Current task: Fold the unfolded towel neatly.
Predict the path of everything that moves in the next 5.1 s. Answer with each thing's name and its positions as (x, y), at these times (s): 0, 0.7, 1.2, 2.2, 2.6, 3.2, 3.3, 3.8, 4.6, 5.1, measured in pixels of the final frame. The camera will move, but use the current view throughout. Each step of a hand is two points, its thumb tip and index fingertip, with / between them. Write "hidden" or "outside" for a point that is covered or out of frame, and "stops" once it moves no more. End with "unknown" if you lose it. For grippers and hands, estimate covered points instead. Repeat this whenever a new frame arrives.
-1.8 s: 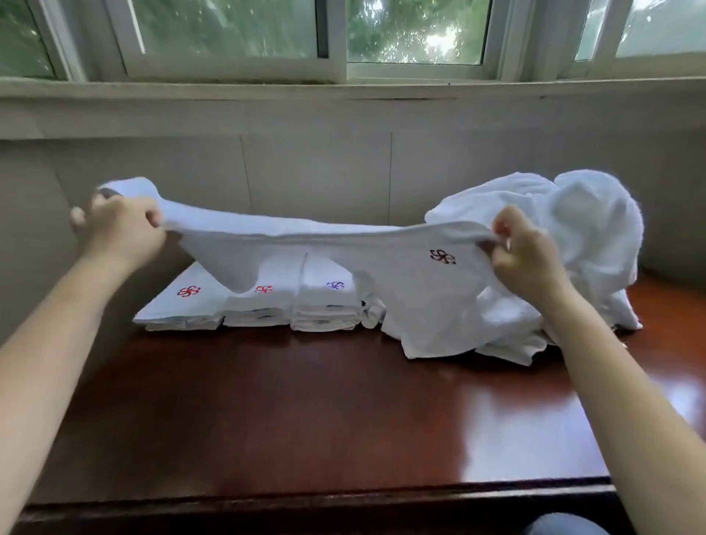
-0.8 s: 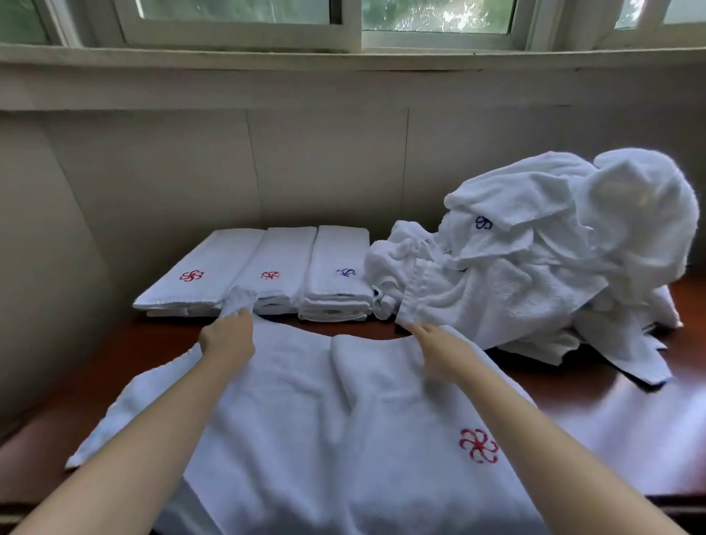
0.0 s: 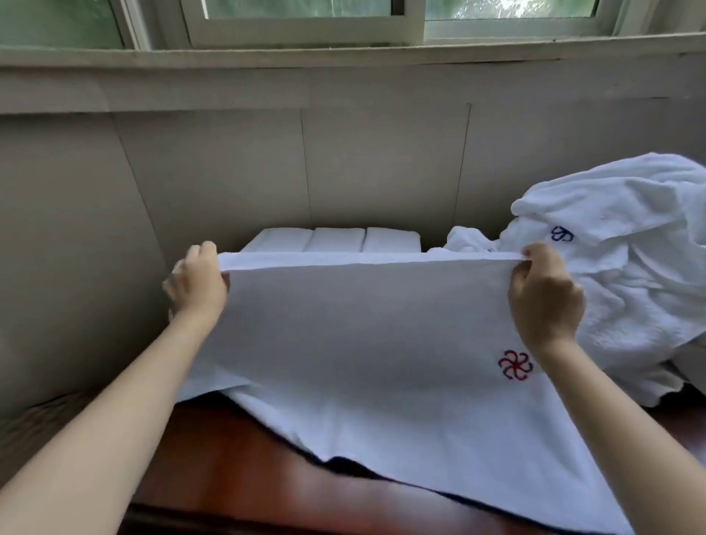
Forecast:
white towel with red flower logo: (381, 359) (396, 399) (391, 409) (360, 418) (353, 434) (330, 425) (327, 424) (372, 437) (364, 449) (359, 447)
left hand: (208, 269)/(209, 260) (192, 366)/(182, 325) (240, 359)/(244, 357) (180, 383)/(180, 382) (160, 389)/(150, 379) (423, 384)/(425, 368) (500, 407)/(489, 378) (517, 411)/(528, 392) (517, 422)/(507, 400) (481, 411)/(463, 375)
right hand: (536, 264)/(531, 257) (530, 431)/(519, 419) (527, 432)/(519, 413) (497, 389)/(490, 390) (518, 411)/(510, 414) (564, 429)/(577, 390) (569, 428)/(580, 404) (592, 428)/(587, 424) (644, 451)/(638, 422) (521, 405)/(524, 390)

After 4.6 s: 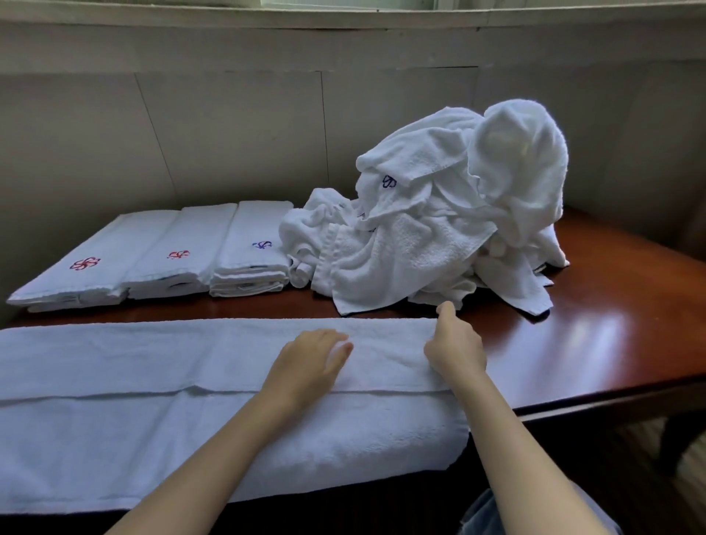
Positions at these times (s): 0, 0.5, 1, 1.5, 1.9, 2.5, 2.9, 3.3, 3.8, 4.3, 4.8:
white towel with red flower logo: (210, 397) (213, 399) (240, 391) (208, 395) (206, 395) (201, 373) (203, 341) (215, 331) (222, 338) (253, 354) (262, 353)
left hand: (347, 339)/(347, 326) (327, 341)/(316, 316) (123, 357)/(117, 338) (53, 360)/(46, 344) (81, 375)/(84, 352) (85, 460)/(111, 392) outside outside (83, 334)/(64, 336) (246, 342)/(250, 311) (267, 314)/(271, 315)
right hand: (443, 339)/(440, 319) (355, 327)/(362, 315) (340, 330)/(342, 308) (159, 355)/(169, 330) (144, 399)/(150, 388) (156, 366)/(168, 375) (200, 305)/(215, 316) (195, 302)/(216, 310) (210, 319)/(230, 321) (356, 334)/(340, 342) (466, 334)/(472, 338)

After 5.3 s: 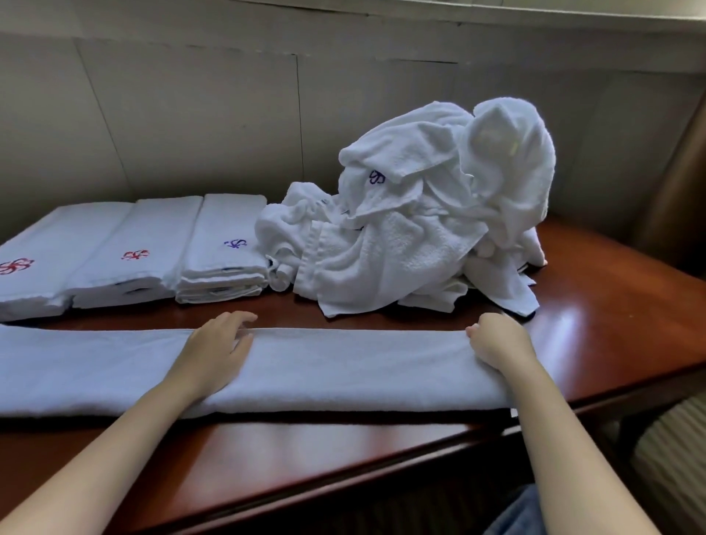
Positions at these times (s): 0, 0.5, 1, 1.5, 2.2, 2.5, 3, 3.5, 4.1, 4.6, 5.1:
white towel with red flower logo: (254, 373) (244, 378) (259, 377) (256, 376) (308, 381) (343, 363) (387, 362) (291, 343) (298, 347) (266, 303) (262, 377)
left hand: (247, 335)/(255, 318) (264, 356)/(266, 326) (147, 343)/(151, 352) outside (258, 424)/(275, 401) (310, 392)/(327, 353) (249, 379)/(289, 331) (138, 382)/(180, 327) (174, 382)/(203, 342) (209, 388)/(240, 320) (191, 386)/(183, 378)
right hand: (475, 324)/(482, 335) (425, 337)/(418, 320) (177, 369)/(209, 323) (144, 382)/(185, 331) (324, 324)/(313, 344) (376, 339)/(371, 315) (474, 358)/(474, 330) (377, 325)/(389, 289) (256, 393)/(266, 325) (310, 254)/(288, 255) (338, 321)/(355, 313)

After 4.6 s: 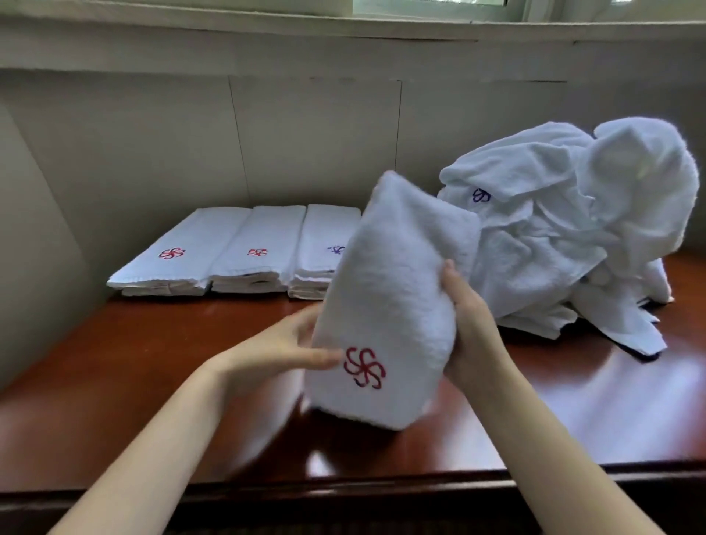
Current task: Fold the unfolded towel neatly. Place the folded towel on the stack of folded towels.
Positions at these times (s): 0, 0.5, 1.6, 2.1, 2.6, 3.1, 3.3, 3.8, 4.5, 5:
white towel with red flower logo: (392, 303) (366, 371) (334, 363) (209, 218) (221, 253) (218, 250) (218, 252) (212, 247) (196, 232) (196, 232)
left hand: (348, 369)/(364, 316) (309, 369)/(298, 362) (275, 325)/(301, 278) (152, 165)/(138, 166) (177, 253)/(180, 248) (177, 241)/(160, 232) (175, 243)/(151, 225) (186, 270)/(208, 254) (396, 322)/(407, 311) (487, 241)/(479, 215)
right hand: (436, 263)/(408, 263) (438, 332)/(452, 326) (353, 312)/(353, 262) (213, 172)/(221, 156) (224, 220)/(231, 208) (229, 222)/(222, 195) (227, 219)/(231, 212) (222, 254)/(217, 252) (486, 335)/(479, 316) (536, 294)/(552, 270)

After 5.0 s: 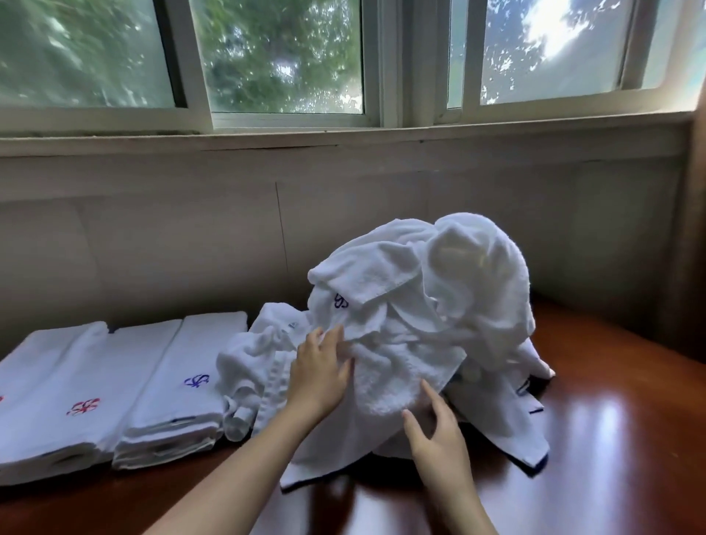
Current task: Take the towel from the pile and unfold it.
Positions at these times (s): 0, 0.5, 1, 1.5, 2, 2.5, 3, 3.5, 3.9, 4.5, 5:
white towel with brown flower logo: (370, 265) (376, 263) (395, 310) (370, 455) outside outside outside outside outside outside outside
left hand: (349, 354)/(340, 324) (378, 290)/(369, 265) (395, 392)/(386, 389) outside outside outside outside outside outside unknown
right hand: (402, 416)/(417, 380) (413, 398)/(421, 370) (435, 364)/(414, 353) (465, 384)/(441, 390) outside outside outside/(336, 531) (327, 460)/(341, 450) (249, 324)/(251, 320) (268, 287)/(288, 287) (240, 54)/(294, 106)

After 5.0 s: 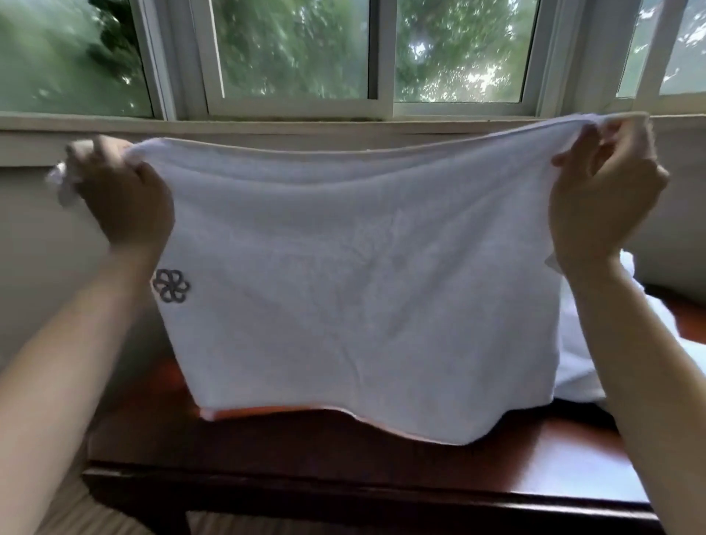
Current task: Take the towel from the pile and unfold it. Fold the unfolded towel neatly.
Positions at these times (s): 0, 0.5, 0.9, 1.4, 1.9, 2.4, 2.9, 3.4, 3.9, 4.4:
white towel with brown flower logo: (364, 281) (362, 386) (357, 410) (356, 413) (371, 409) (367, 417) (365, 412) (368, 432) (367, 438) (364, 436)
left hand: (121, 169)/(107, 154) (274, 311)/(257, 285) (255, 371)/(245, 353) (239, 355)/(246, 338) (254, 336)/(274, 326) (240, 339)/(247, 339) (205, 319)/(209, 313) (163, 393)/(173, 379) (291, 375)/(300, 369) (418, 395)/(407, 370)
right hand: (605, 117)/(593, 129) (426, 324)/(447, 305) (417, 369)/(427, 352) (444, 377)/(441, 369) (470, 328)/(460, 319) (475, 326)/(471, 327) (481, 324)/(476, 322) (497, 396)/(489, 402) (527, 427)/(511, 387) (590, 414)/(576, 406)

